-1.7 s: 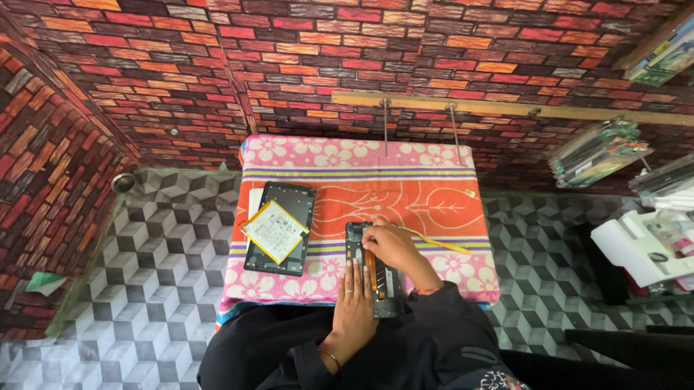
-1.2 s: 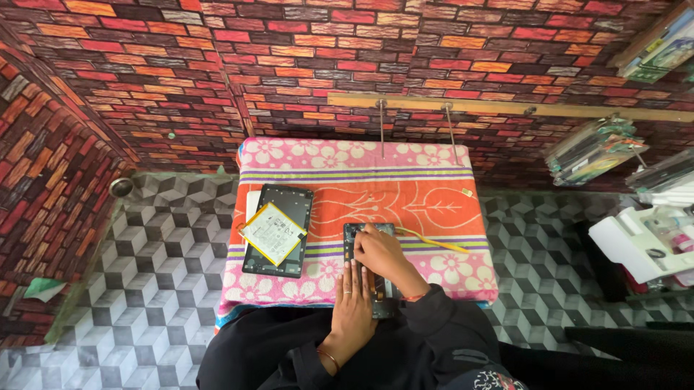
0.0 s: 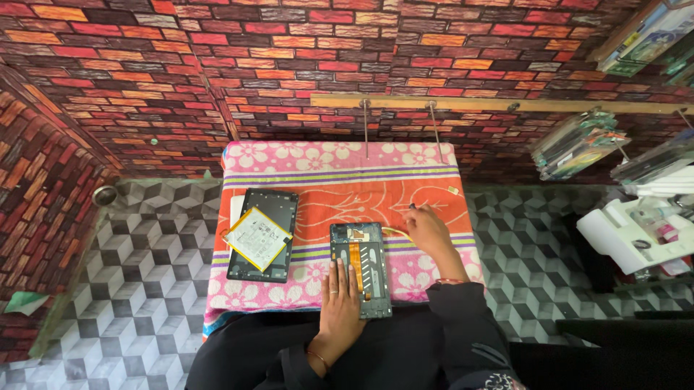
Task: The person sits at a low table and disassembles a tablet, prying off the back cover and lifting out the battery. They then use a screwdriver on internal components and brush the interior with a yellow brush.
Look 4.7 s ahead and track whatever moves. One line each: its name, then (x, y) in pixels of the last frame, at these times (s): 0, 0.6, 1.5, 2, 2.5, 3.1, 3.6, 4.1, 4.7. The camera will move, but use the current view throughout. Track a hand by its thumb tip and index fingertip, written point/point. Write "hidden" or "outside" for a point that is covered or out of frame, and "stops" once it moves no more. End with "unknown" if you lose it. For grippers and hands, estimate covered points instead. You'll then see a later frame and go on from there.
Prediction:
small black and yellow screwdriver: (413, 210) (385, 217) (388, 217) (389, 218) (414, 214) (462, 211) (511, 208) (403, 200) (391, 209)
left hand: (369, 313)/(349, 265) (380, 327)/(356, 264) (375, 324)/(353, 266) (378, 324)/(355, 264) (381, 321)/(360, 265) (397, 310)/(380, 260) (400, 329)/(379, 267) (366, 328)/(371, 271) (371, 328)/(371, 272)
right hand: (403, 215)/(400, 213) (378, 226)/(381, 196) (375, 219)/(393, 203) (377, 219)/(391, 199) (402, 213)/(414, 191) outside (494, 230)/(524, 176) (385, 200)/(406, 173) (374, 204)/(395, 183)

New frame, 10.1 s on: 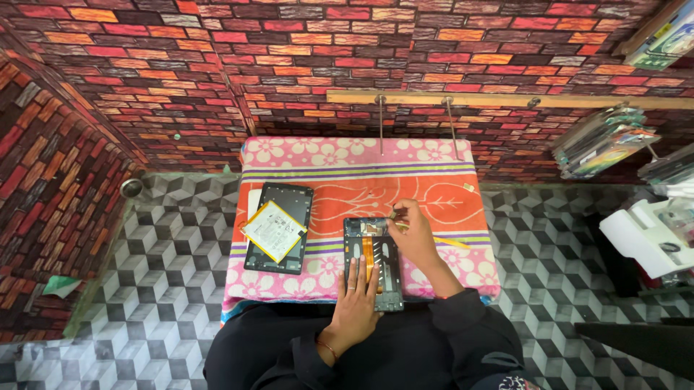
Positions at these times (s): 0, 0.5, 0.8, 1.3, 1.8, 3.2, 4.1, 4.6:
small black and yellow screwdriver: (393, 214) (393, 213) (399, 208) (391, 217) (433, 206) (395, 210) stops
left hand: (384, 314)/(375, 264) (383, 314)/(375, 263) (384, 314)/(375, 263) (385, 314)/(376, 264) (386, 313)/(375, 263) (377, 315)/(359, 265) stops
right hand: (381, 214)/(393, 197) (383, 212)/(394, 194) (388, 217)/(386, 210) (379, 229)/(383, 227) (415, 212)/(422, 210) (379, 235)/(379, 205) (381, 241)/(383, 215) (377, 243)/(381, 217)

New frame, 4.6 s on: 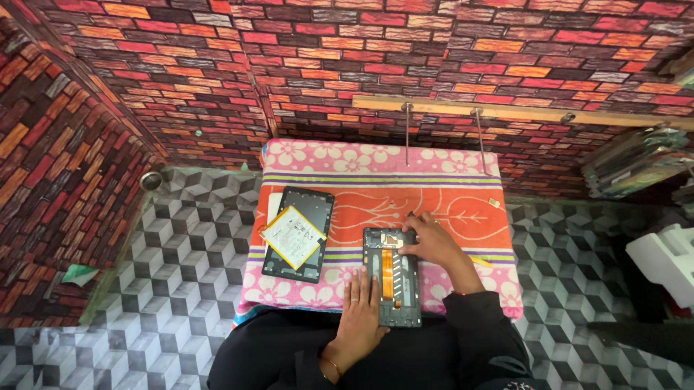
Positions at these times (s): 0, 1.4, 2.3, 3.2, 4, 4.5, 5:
small black and yellow screwdriver: (412, 217) (431, 222) (433, 232) hidden (474, 237) stops
yellow toothbrush: (477, 260) (477, 260) (477, 260) (477, 260) (477, 260) (477, 260) (469, 277)
circuit board with orange ribbon cable: (389, 239) (399, 243) (395, 243) (372, 285) (361, 271) (369, 262) (363, 265)
left hand: (387, 331)/(374, 279) (390, 330)/(375, 278) (381, 269)/(365, 247) (362, 254)/(367, 251) (351, 245)/(347, 234) (388, 273)/(377, 247) (405, 296)/(389, 260)
right hand: (394, 253)/(400, 225) (412, 225)/(406, 219) (410, 231)/(407, 225) (390, 288)/(384, 278) (473, 237)/(459, 228) (453, 237)/(450, 231) (451, 255)/(452, 248)

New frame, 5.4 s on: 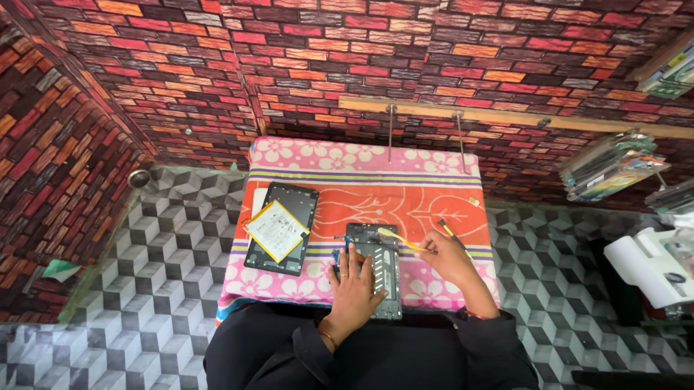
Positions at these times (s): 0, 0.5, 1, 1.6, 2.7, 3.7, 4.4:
yellow toothbrush: (413, 246) (419, 245) (416, 246) (415, 248) (388, 248) (393, 250) (402, 252)
right hand: (412, 250)/(419, 244) (418, 247)/(422, 244) (413, 248)/(414, 243) (418, 246)/(416, 238) (393, 251)/(393, 243) (401, 250)/(398, 242) (402, 253)/(400, 245)

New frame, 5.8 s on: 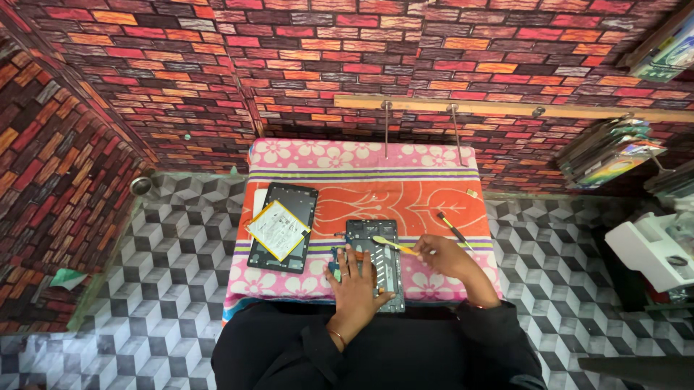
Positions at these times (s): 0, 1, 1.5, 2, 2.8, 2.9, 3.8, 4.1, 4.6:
yellow toothbrush: (407, 250) (381, 234) (403, 232) (425, 232) (435, 294) (433, 295) (390, 236) (373, 244) (395, 231)
left hand: (393, 296)/(364, 251) (393, 295)/(363, 249) (394, 293)/(363, 247) (396, 293)/(362, 248) (392, 293)/(360, 247) (391, 292)/(359, 248) (379, 295)/(354, 252) (374, 311)/(353, 257) (375, 309)/(355, 256)
right hand: (415, 254)/(410, 247) (386, 234)/(384, 227) (404, 232)/(403, 225) (425, 233)/(423, 223) (444, 293)/(435, 290) (441, 294)/(432, 289) (393, 241)/(389, 230) (377, 245)/(370, 234) (399, 239)/(394, 227)

